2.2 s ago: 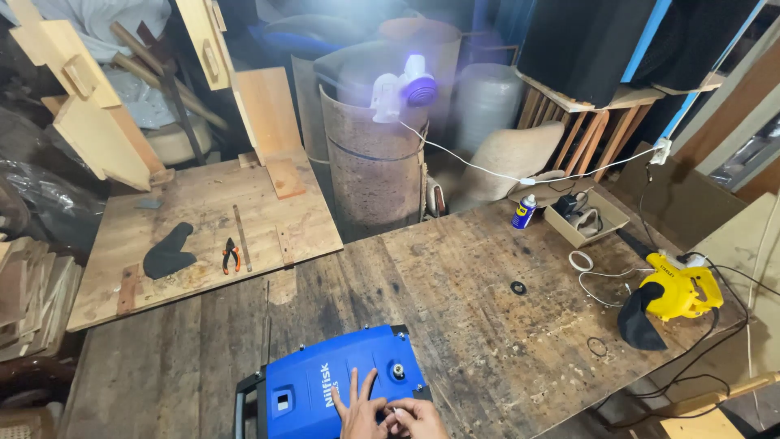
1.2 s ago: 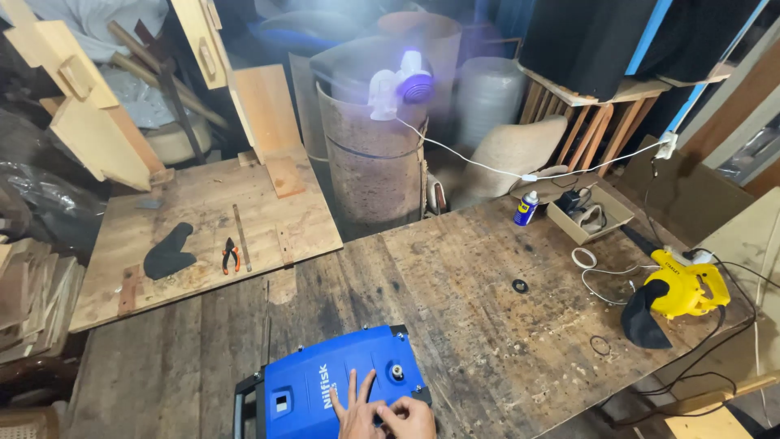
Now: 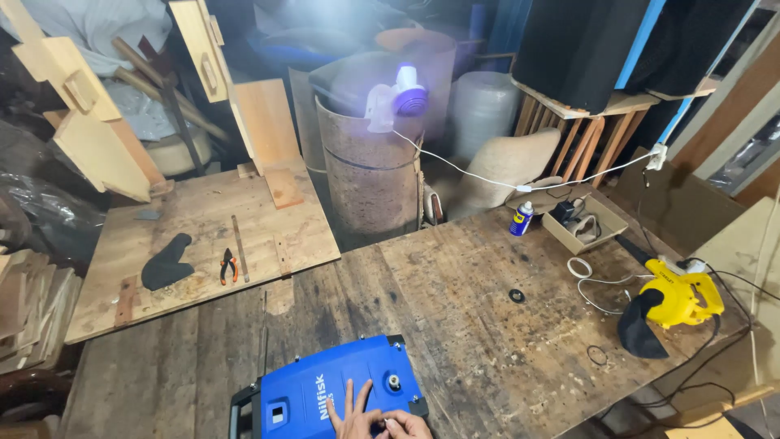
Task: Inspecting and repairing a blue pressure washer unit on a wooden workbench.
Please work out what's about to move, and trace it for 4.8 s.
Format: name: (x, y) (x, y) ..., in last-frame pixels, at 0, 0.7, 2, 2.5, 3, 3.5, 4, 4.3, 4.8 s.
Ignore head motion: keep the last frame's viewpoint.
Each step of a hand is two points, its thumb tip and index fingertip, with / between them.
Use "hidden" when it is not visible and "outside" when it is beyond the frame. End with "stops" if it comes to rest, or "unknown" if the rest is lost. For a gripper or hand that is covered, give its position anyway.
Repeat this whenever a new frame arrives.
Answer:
right hand: (388, 419)/(380, 418) (380, 434)/(381, 427) (388, 405)/(384, 425) (372, 426)/(380, 431) (381, 430)/(374, 418) (390, 417)/(377, 416) (377, 426)/(379, 429) (388, 416)/(378, 422) (396, 411)/(383, 424)

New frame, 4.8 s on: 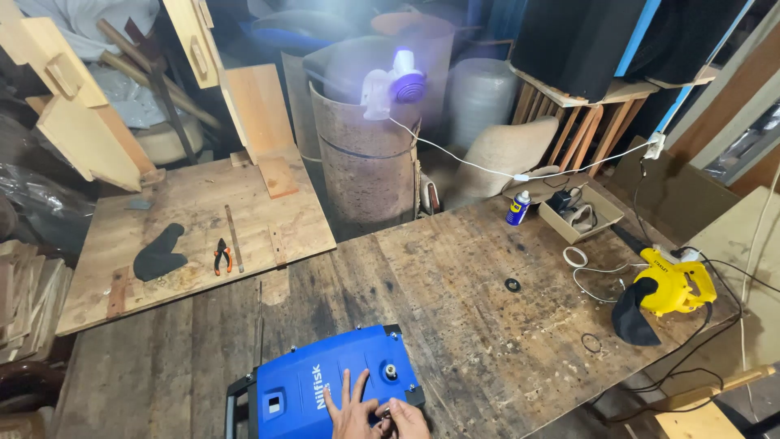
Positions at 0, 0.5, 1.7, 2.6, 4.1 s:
small screwdriver: (383, 420) (381, 417) (381, 423) (337, 434) (324, 426)
left hand: (382, 423)/(376, 412) (391, 421)/(375, 413) outside/(334, 433) outside/(302, 434) outside/(317, 435)
right hand: (392, 399)/(379, 412) (397, 393)/(385, 408) (387, 398)/(373, 414) (348, 413)/(336, 430) (319, 425)/(328, 422)

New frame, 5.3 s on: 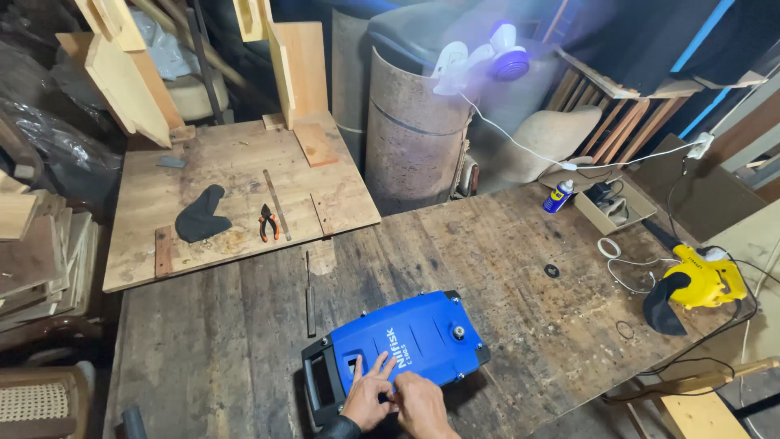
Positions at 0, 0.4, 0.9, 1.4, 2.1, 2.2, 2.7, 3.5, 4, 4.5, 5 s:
left hand: (395, 411)/(387, 405) (389, 401)/(382, 397) (391, 400)/(383, 397) (396, 405)/(383, 399) (397, 405)/(387, 401) (396, 405)/(383, 399) (398, 401)/(398, 393) (396, 404)/(387, 399) (395, 400)/(387, 399) (399, 402)/(395, 400) (397, 406)/(383, 402)

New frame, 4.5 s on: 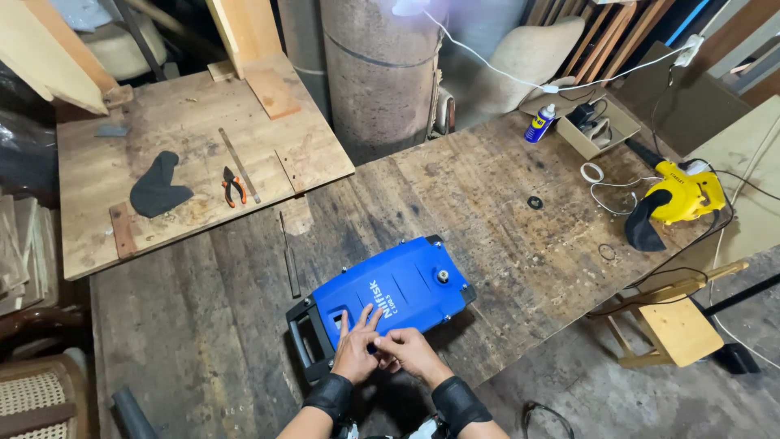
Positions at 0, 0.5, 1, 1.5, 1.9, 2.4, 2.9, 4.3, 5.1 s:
right hand: (379, 339)/(381, 352) (374, 347)/(381, 351) (372, 337)/(384, 346) (369, 350)/(378, 349) (380, 358)/(382, 346) (389, 351)/(380, 346) (386, 335)/(380, 350) stops

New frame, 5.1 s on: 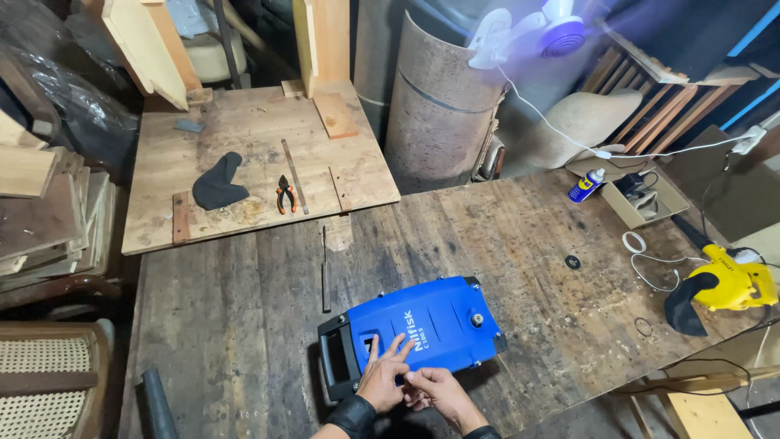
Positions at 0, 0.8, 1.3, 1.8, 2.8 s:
right hand: (411, 373)/(407, 388) (408, 391)/(410, 384) (409, 388)/(422, 388) (415, 385)/(415, 381) (406, 383)/(410, 376)

